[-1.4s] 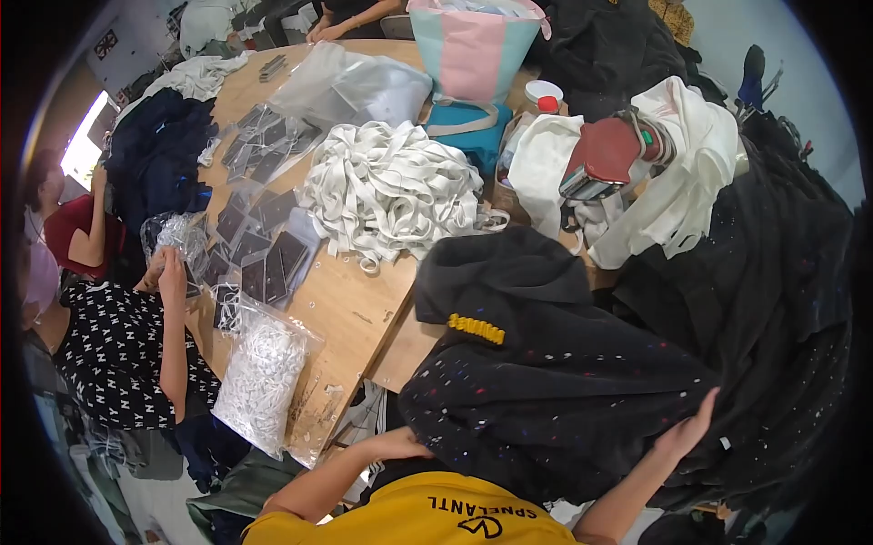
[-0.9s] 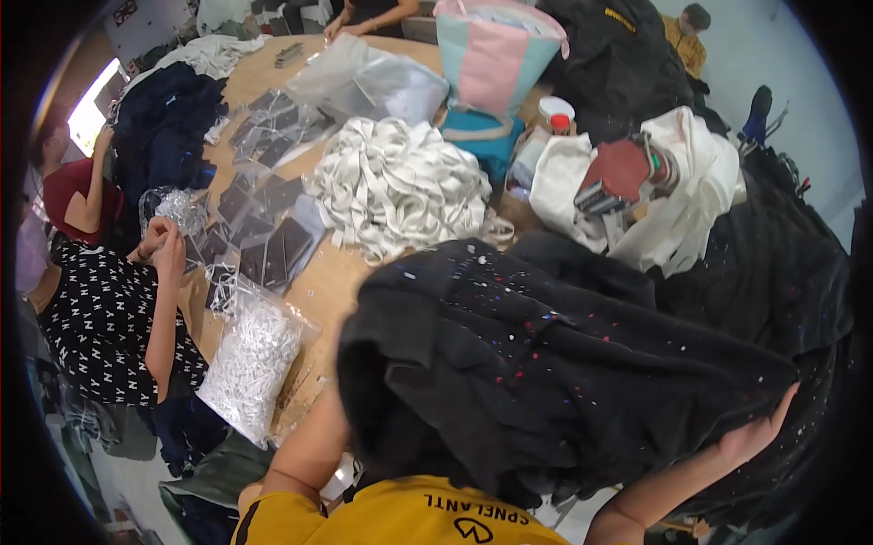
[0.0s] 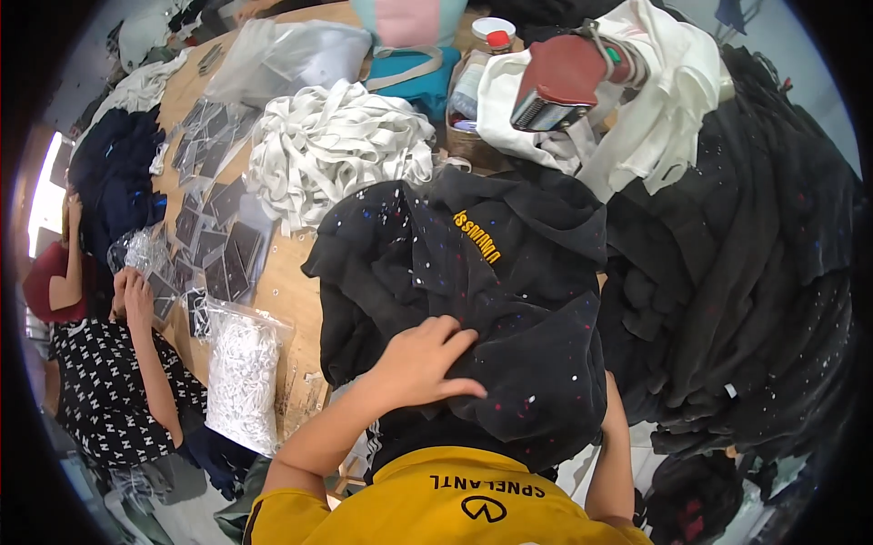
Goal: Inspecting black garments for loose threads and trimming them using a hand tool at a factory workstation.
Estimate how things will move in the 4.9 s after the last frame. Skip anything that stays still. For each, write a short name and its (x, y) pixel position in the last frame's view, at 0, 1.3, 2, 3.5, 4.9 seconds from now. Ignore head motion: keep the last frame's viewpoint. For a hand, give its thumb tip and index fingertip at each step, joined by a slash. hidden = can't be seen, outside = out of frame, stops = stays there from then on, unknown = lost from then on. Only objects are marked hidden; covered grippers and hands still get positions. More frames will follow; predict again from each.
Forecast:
black paint-splattered hoodie with yellow lettering: (471, 307) (454, 252) (449, 254) (464, 256) (463, 252)
left hand: (473, 381)/(467, 334) (511, 363)/(503, 312) (519, 326)/(511, 289) (462, 280)/(517, 271) (380, 211)/(501, 188)
right hand: (569, 386)/(577, 359) (601, 305)/(592, 299) (567, 338)/(569, 290) (571, 325)/(549, 297) (636, 265)/(577, 193)

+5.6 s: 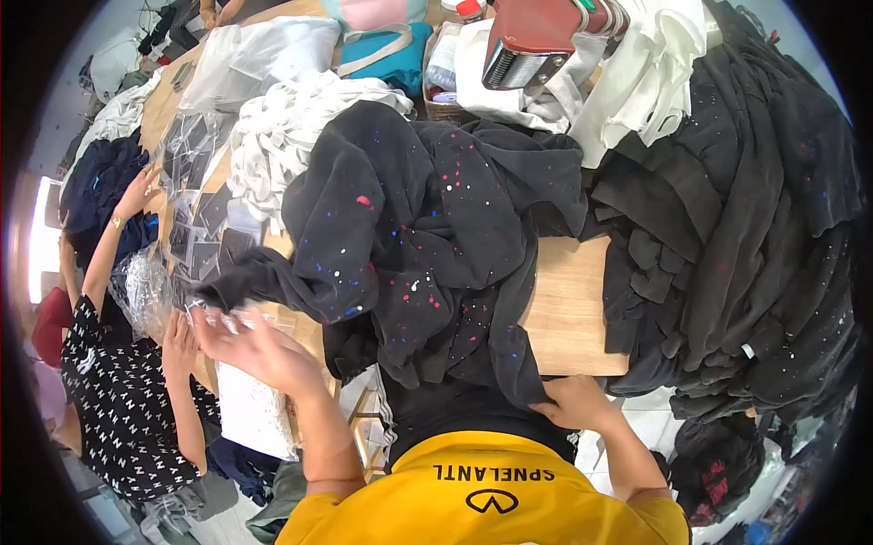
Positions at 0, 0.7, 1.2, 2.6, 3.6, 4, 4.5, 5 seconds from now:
black paint-splattered hoodie with yellow lettering: (416, 245) (433, 233) (443, 228) (435, 221) (417, 227) (422, 225) (459, 245) (441, 248)
left hand: (241, 310)/(197, 308) (459, 217)/(489, 211) (509, 378)/(519, 356) (422, 195)/(482, 183) (435, 129)/(452, 104) (435, 170)/(489, 145) (312, 326)/(313, 319) (399, 347)/(403, 343)
right hand: (534, 407)/(541, 389) (545, 335)/(540, 273) (569, 299)/(565, 272) (573, 229)/(536, 194) (658, 159)/(565, 106) (625, 202)/(575, 150) (740, 304)/(756, 297) (464, 372)/(456, 340)

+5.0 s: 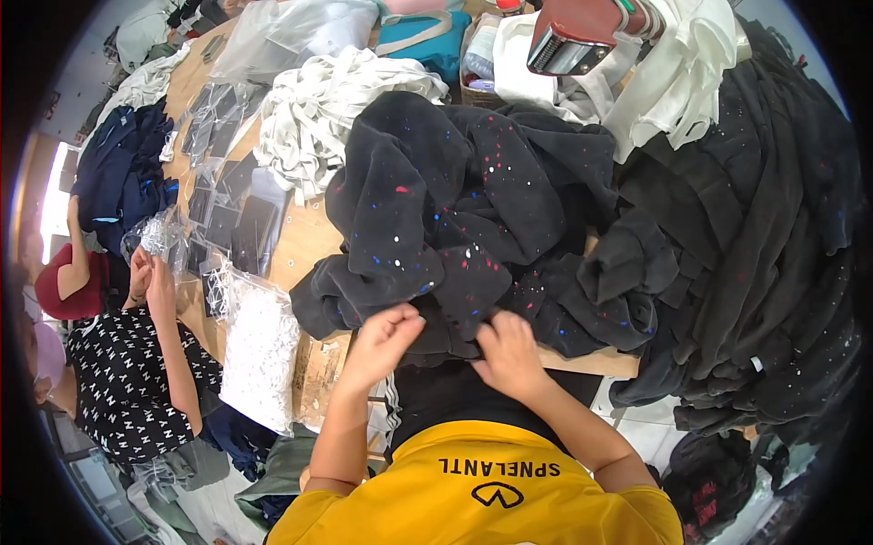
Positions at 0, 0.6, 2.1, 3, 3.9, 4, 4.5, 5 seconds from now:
black paint-splattered hoodie with yellow lettering: (471, 232) (477, 223) (535, 212) (506, 190) (518, 206) (516, 204) (521, 215) (516, 195)
left hand: (418, 325)/(422, 322) (395, 229)/(431, 236) (512, 235)/(497, 215) (553, 125)/(535, 118) (540, 225)/(515, 171) (526, 248)/(521, 218) (544, 176)/(529, 142) (464, 154)/(479, 140)
right hand: (479, 358)/(475, 325) (540, 376)/(532, 348) (741, 171)/(726, 158) (579, 75)/(585, 66) (652, 91)/(659, 94) (642, 98)/(650, 100) (677, 76)/(684, 78) (704, 173)/(708, 179)

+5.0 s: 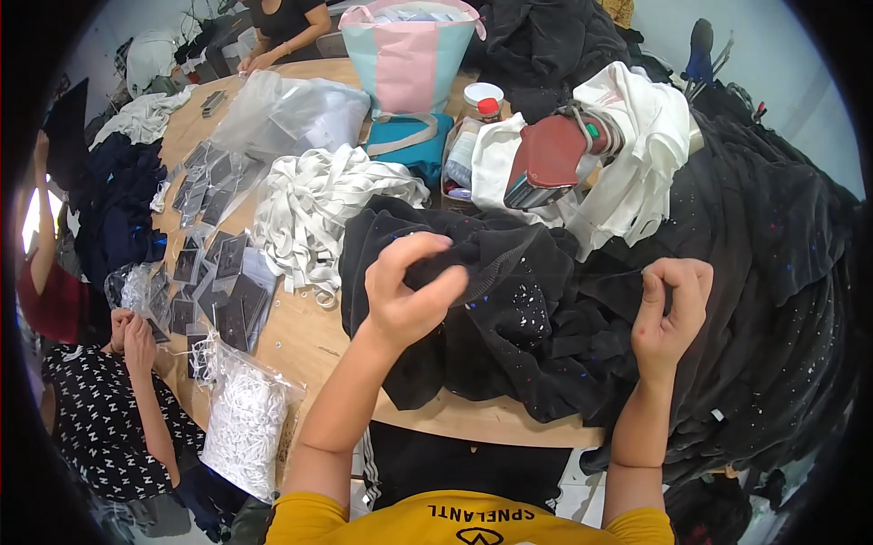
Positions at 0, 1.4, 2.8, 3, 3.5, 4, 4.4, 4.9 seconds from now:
black paint-splattered hoodie with yellow lettering: (491, 307) (494, 317) (468, 338) (463, 338) (468, 332) (517, 350) (488, 363) (494, 427)
left hand: (449, 269)/(464, 263) (530, 228)/(455, 160) (516, 481)/(523, 447) (506, 477)/(521, 438) (381, 318)/(364, 289) (550, 460)/(557, 451) (377, 324)/(388, 301) (479, 332)/(477, 306)
right hand: (648, 273)/(650, 279) (599, 270)/(604, 270) (598, 465)/(597, 464) (597, 499)/(611, 499) (596, 373)/(579, 355) (544, 431)/(564, 389) (557, 402)/(554, 377) (594, 421)/(571, 409)

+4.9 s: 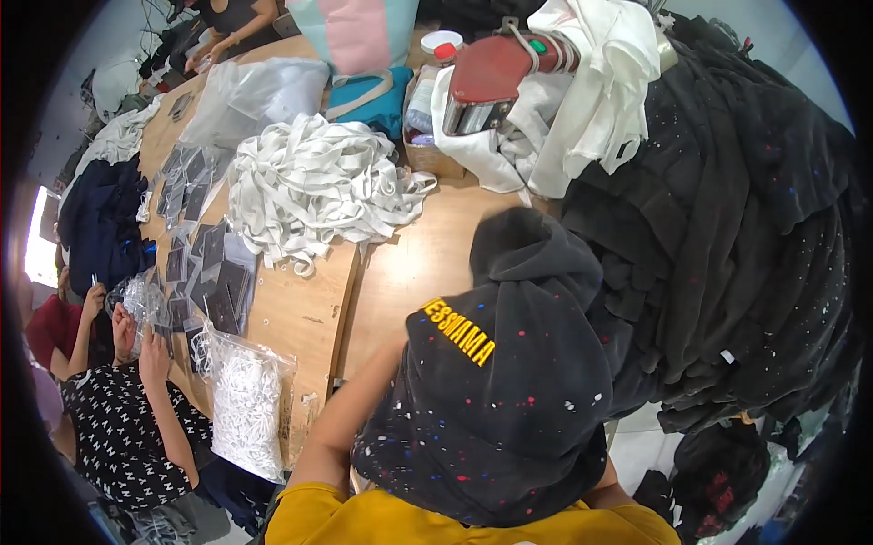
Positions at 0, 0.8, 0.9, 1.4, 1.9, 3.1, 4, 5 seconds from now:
black paint-splattered hoodie with yellow lettering: (498, 381) (547, 341) (616, 339) hidden hidden outside outside hidden
black paint-splattered hoodie: hidden hidden hidden hidden hidden (829, 277) (826, 307) (498, 357)
left hand: (462, 282)/(460, 255) (475, 263)/(489, 247) (449, 262)/(455, 249) (416, 286)/(418, 283) (419, 283)/(421, 281) (413, 282)/(414, 279) (407, 282)/(408, 281) (417, 285)/(412, 263)
right hand: (595, 370)/(570, 358) (768, 392)/(762, 403) (784, 401)/(781, 416) unknown

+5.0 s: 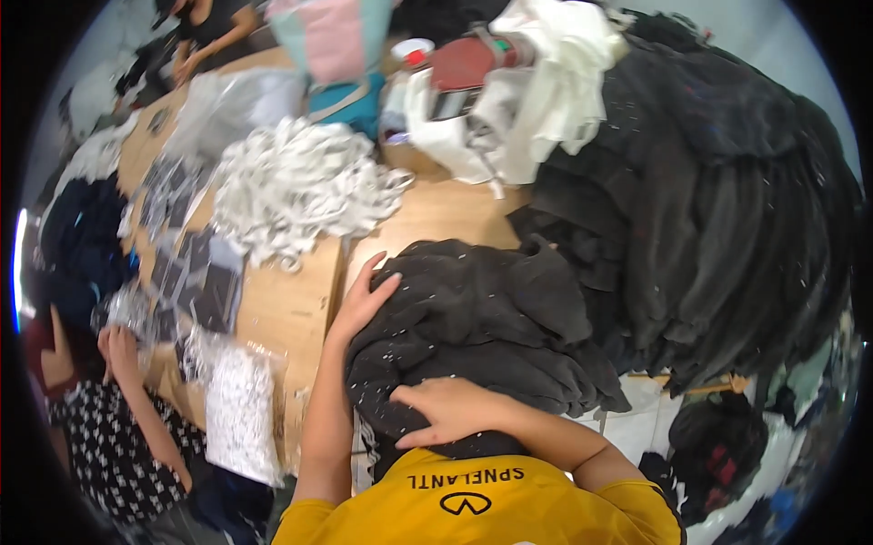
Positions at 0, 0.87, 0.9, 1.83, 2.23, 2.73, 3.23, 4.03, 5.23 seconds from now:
black paint-splattered hoodie: (477, 341) (444, 294) (441, 295) (432, 327) (442, 339) (486, 330) (479, 348) (444, 325) (439, 311)
left hand: (394, 278)/(387, 261) (515, 424)/(526, 377) (501, 422)/(515, 377) (572, 425)/(574, 414) (357, 288)/(353, 274) (409, 380)/(401, 362) (323, 326)/(327, 332) (342, 269)/(348, 273) (424, 257)/(406, 246)
right hand: (405, 443)/(402, 402) (551, 276)/(486, 280) (557, 282)/(493, 287) (520, 227)/(476, 223) (522, 388)/(516, 340) (635, 302)/(634, 294) (696, 287)/(695, 283) (544, 321)/(529, 307) (498, 226)/(515, 222)

